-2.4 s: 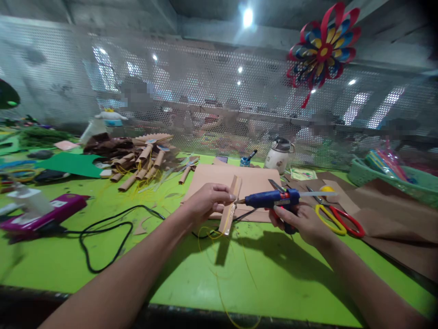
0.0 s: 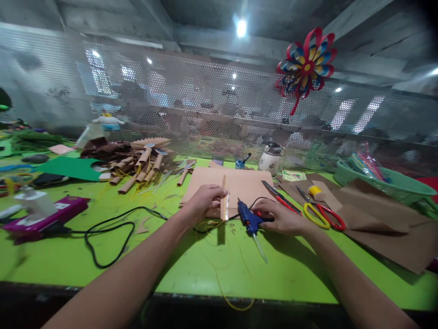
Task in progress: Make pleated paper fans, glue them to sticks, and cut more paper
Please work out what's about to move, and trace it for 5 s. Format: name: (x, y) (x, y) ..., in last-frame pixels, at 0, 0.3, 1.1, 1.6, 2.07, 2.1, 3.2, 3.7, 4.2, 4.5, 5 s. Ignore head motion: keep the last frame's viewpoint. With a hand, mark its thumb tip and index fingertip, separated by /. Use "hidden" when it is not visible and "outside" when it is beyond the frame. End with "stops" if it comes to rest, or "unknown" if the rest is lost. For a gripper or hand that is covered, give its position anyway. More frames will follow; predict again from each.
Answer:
pleated brown paper fan with yellow string: (224, 199) (227, 201) (227, 194) (230, 191) (229, 193) (229, 193) (233, 190) (232, 191) (234, 190) (237, 190) (237, 191)
blue hot glue gun: (249, 218) (245, 216) (274, 219) stops
left hand: (229, 195)/(225, 195) (231, 197)/(227, 197) (229, 193)/(226, 191) (230, 191)/(228, 190) (234, 186)/(229, 189) (234, 187)/(229, 189) (238, 192)/(235, 187) (245, 196)/(239, 190) (243, 195)/(239, 191) (241, 194)/(241, 191) (239, 194)/(234, 192)
right hand: (261, 223)/(251, 214) (247, 215)/(245, 216) (235, 201)/(238, 198) (236, 200)/(237, 201) (236, 199)/(237, 202) (235, 199)/(237, 202) (237, 203)/(247, 183) (241, 202)/(249, 179) (242, 204)/(246, 177) (245, 202)/(248, 176) (243, 201)/(244, 179)

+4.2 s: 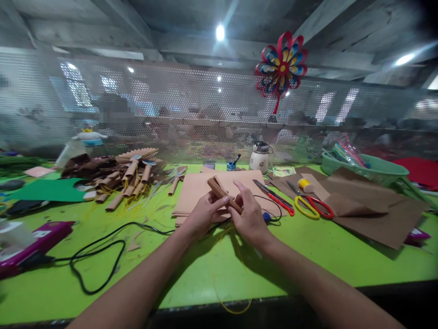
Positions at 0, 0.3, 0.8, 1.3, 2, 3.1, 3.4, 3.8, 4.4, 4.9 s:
pleated brown paper fan with yellow string: (223, 194) (227, 193) (227, 195) (227, 196) (230, 202) (225, 200) (225, 201) (226, 204) (222, 204) (219, 196)
left hand: (232, 198)/(229, 194) (230, 197)/(231, 194) (229, 197)/(224, 196) (230, 200)/(226, 201) (227, 200)/(227, 191) (226, 199)/(227, 198) (226, 199)/(227, 197) (227, 199)/(225, 198) (223, 198)/(220, 185) (224, 195)/(214, 190)
right hand: (233, 207)/(234, 180) (236, 204)/(235, 179) (233, 203)/(232, 182) (236, 203)/(229, 186) (236, 204)/(228, 189) (232, 204)/(230, 190) stops

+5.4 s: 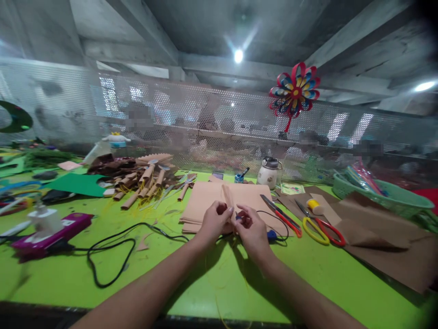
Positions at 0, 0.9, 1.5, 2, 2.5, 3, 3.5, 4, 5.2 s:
pleated brown paper fan with yellow string: (229, 205) (229, 204) (228, 204) (233, 206) (226, 203) (234, 205) (240, 214) (238, 204) (234, 220)
right hand: (234, 220)/(236, 207) (244, 205)/(247, 215) (231, 223)/(230, 222) (238, 221)/(239, 230) (230, 225)/(243, 241) (253, 206)/(258, 220) (250, 196)/(250, 192) (240, 202)/(244, 191) (244, 202)/(240, 191)

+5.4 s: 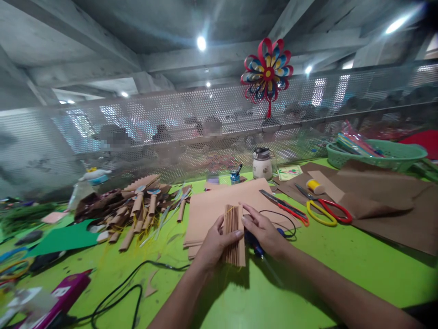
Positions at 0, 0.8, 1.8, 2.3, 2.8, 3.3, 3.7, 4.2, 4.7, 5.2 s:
pleated brown paper fan with yellow string: (234, 235) (235, 235) (238, 240) (241, 236) (241, 237) (239, 237) (239, 238) (241, 239) (239, 237) (243, 240)
left hand: (244, 231)/(237, 213) (244, 230)/(243, 225) (243, 225)/(243, 220) (240, 227)/(229, 216) (243, 225)/(226, 211) (236, 224)/(228, 217) (239, 228)/(237, 232) (246, 229)/(243, 232) (241, 228)/(237, 231) (244, 230)/(243, 233)
right hand: (242, 218)/(237, 204) (242, 222)/(245, 227) (241, 224)/(249, 233) (241, 223)/(249, 230) (242, 224)/(249, 230) (241, 223)/(248, 231) (241, 224)/(247, 232) (240, 225)/(243, 232) (239, 225)/(240, 232) (243, 225)/(246, 227)

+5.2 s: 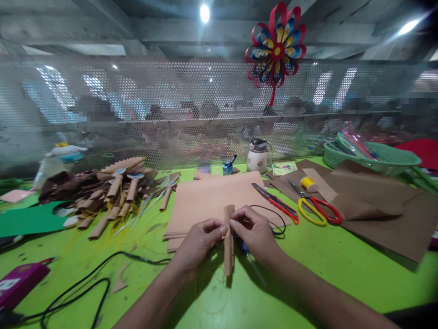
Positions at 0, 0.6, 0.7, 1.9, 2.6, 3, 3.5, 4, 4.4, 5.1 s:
pleated brown paper fan with yellow string: (229, 239) (229, 238) (230, 238) (230, 232) (226, 229) (227, 230) (230, 225) (235, 232) (234, 228) (206, 211)
blue hot glue gun: (246, 246) (246, 246) (246, 246) (246, 246) (246, 246) (246, 246) (246, 246) (246, 246) (246, 246) (240, 235)
left hand: (230, 228)/(229, 230) (232, 229)/(232, 229) (233, 230)/(232, 229) (230, 229)/(230, 225) (227, 224)/(228, 220) (230, 226)/(229, 221) (232, 233)/(229, 216) (235, 240)/(236, 221) (231, 235)/(233, 216) (205, 214)/(202, 197)
right hand: (230, 222)/(233, 224) (228, 225)/(234, 224) (228, 225)/(234, 224) (231, 217)/(233, 221) (225, 231)/(231, 221) (227, 234)/(232, 222) (231, 224)/(235, 219) (234, 211)/(243, 223) (243, 203)/(247, 216) (261, 245)/(240, 235)

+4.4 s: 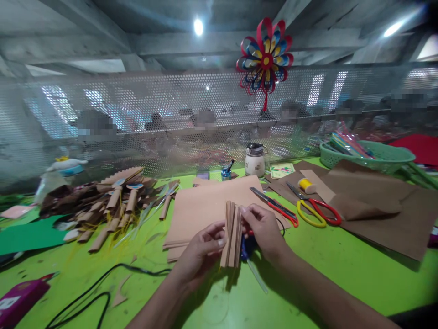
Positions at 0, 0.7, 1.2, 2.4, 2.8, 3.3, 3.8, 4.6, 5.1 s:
pleated brown paper fan with yellow string: (232, 235) (204, 219) (208, 231) (214, 246) (215, 248) (217, 252) stops
blue hot glue gun: (247, 245) (237, 244) (249, 210) (252, 229) (254, 228) (251, 219) stops
left hand: (229, 242)/(231, 222) (203, 222)/(200, 205) (205, 239)/(206, 221) (212, 250)/(216, 235) (212, 250)/(216, 237) (213, 252)/(218, 238) stops
right hand: (240, 208)/(245, 222) (261, 250)/(240, 241) (261, 220)/(251, 227) (265, 248)/(255, 243) (268, 243)/(262, 242) (259, 231)/(257, 238) (261, 231)/(259, 237) (263, 233)/(259, 237) (262, 228)/(259, 238)

